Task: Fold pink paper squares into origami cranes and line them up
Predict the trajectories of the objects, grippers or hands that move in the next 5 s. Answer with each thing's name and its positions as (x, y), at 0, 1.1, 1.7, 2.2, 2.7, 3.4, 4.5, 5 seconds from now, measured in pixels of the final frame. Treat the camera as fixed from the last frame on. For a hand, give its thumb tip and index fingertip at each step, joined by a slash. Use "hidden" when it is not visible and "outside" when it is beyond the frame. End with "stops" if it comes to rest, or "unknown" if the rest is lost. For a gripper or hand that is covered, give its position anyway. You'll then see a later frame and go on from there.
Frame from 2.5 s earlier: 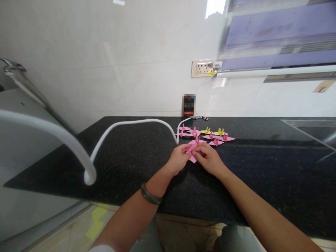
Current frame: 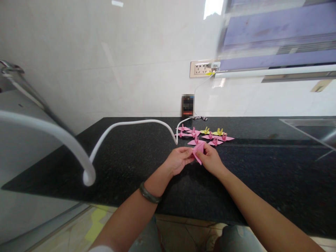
partly folded pink origami paper: (198, 150) (194, 148) (194, 149) (197, 150) (197, 152) (197, 149) (195, 153) (191, 149)

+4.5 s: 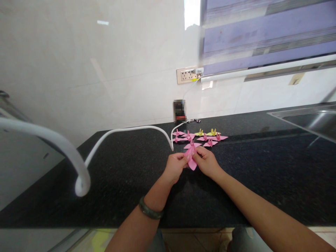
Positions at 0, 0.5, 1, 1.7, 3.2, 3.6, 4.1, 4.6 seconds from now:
partly folded pink origami paper: (191, 157) (187, 154) (186, 156) (184, 154) (182, 155) (183, 157) (186, 157) (181, 156)
left hand: (191, 156)/(193, 157) (188, 156)/(187, 157) (186, 154)/(186, 154) (181, 152)/(182, 152) (183, 151)/(184, 152) (182, 152)/(182, 153) (185, 155)/(186, 154) (178, 151)/(179, 151)
right hand: (193, 153)/(191, 157) (191, 155)/(189, 149) (187, 159)/(185, 158) (187, 164)/(186, 162) (185, 164)/(184, 159) (191, 153)/(190, 160) (187, 157)/(187, 163) (189, 165)/(190, 168)

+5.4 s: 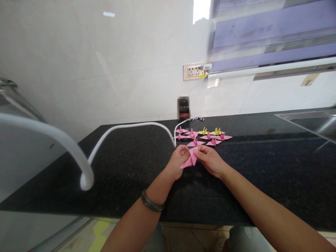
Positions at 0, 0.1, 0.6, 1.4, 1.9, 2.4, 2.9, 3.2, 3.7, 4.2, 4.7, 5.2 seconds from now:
partly folded pink origami paper: (192, 157) (192, 156) (194, 153) (190, 147) (189, 147) (189, 147) (191, 148) (192, 150) (191, 147) (190, 147) (190, 153) (192, 153)
left hand: (192, 151)/(191, 151) (191, 151)/(191, 154) (197, 156)/(198, 157) (192, 154)/(192, 151) (191, 153)/(191, 149) (191, 153)/(192, 148) (193, 155)/(194, 150) (196, 156)/(196, 152) (189, 151)/(192, 148) (186, 147)/(191, 148) (189, 148)/(191, 151) (192, 153)/(192, 151)
right hand: (195, 152)/(195, 154) (196, 151)/(196, 152) (197, 150)/(201, 153) (197, 151)/(197, 146) (197, 151)/(195, 145) (197, 152)/(195, 148) (196, 154)/(194, 152) (195, 154)/(194, 153) (191, 157)/(188, 154) (188, 160)/(187, 154) (196, 151)/(197, 147) (196, 152)/(196, 157)

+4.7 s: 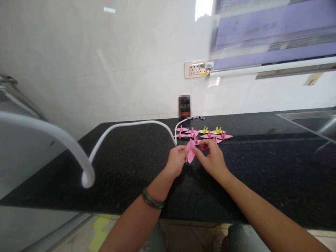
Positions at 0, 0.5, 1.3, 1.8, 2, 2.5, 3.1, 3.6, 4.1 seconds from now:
partly folded pink origami paper: (191, 151) (192, 151) (190, 151) (188, 150) (192, 152) (192, 155) (192, 156) (192, 162) (191, 157)
left hand: (189, 147)/(192, 150) (192, 152)/(193, 149) (193, 153)/(192, 151) (187, 148)/(189, 149) (191, 150)/(193, 151) (193, 151)/(192, 151) (195, 151)/(196, 154) (197, 157)/(198, 163) (193, 154)/(192, 157)
right hand: (197, 150)/(198, 146) (197, 150)/(197, 156) (196, 151)/(196, 156) (196, 153)/(194, 152) (197, 147)/(194, 151) (194, 151)/(192, 152) (196, 150)/(194, 149) (197, 154)/(197, 156) (198, 149)/(198, 150)

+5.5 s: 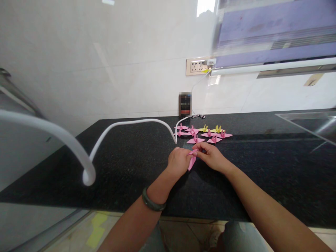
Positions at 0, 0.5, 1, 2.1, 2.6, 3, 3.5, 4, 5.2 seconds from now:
partly folded pink origami paper: (192, 158) (193, 159) (192, 155) (187, 151) (189, 152) (191, 152) (189, 151) stops
left hand: (193, 155)/(192, 157) (195, 155)/(192, 159) (194, 150)/(195, 153) (187, 144)/(190, 149) (188, 144)/(189, 145) (189, 145)/(190, 146) (190, 146)/(190, 146) (188, 145)/(187, 144) (185, 144)/(186, 146)
right hand: (195, 153)/(193, 150) (197, 153)/(194, 154) (200, 144)/(198, 148) (191, 156)/(186, 151) (194, 151)/(195, 155) (194, 152)/(197, 156) (194, 153)/(196, 159) (195, 155)/(198, 160) (194, 154)/(193, 159)

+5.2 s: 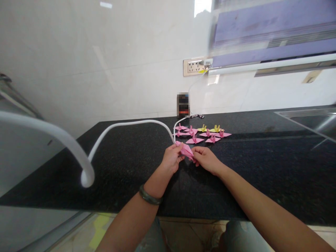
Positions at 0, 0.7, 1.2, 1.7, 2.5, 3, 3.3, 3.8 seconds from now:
left hand: (183, 144)/(184, 146) (185, 144)/(186, 145) (182, 143)/(185, 144) (186, 145)/(188, 148) (184, 144)/(186, 147) (192, 150)/(191, 148) (192, 150)/(193, 149) (192, 151)/(192, 151)
right hand: (192, 154)/(191, 159) (193, 154)/(190, 157) (192, 150)/(195, 160) (188, 155)/(188, 159) (187, 155)/(186, 162) (195, 150)/(191, 145) (196, 150)/(191, 146) (196, 151)/(190, 149)

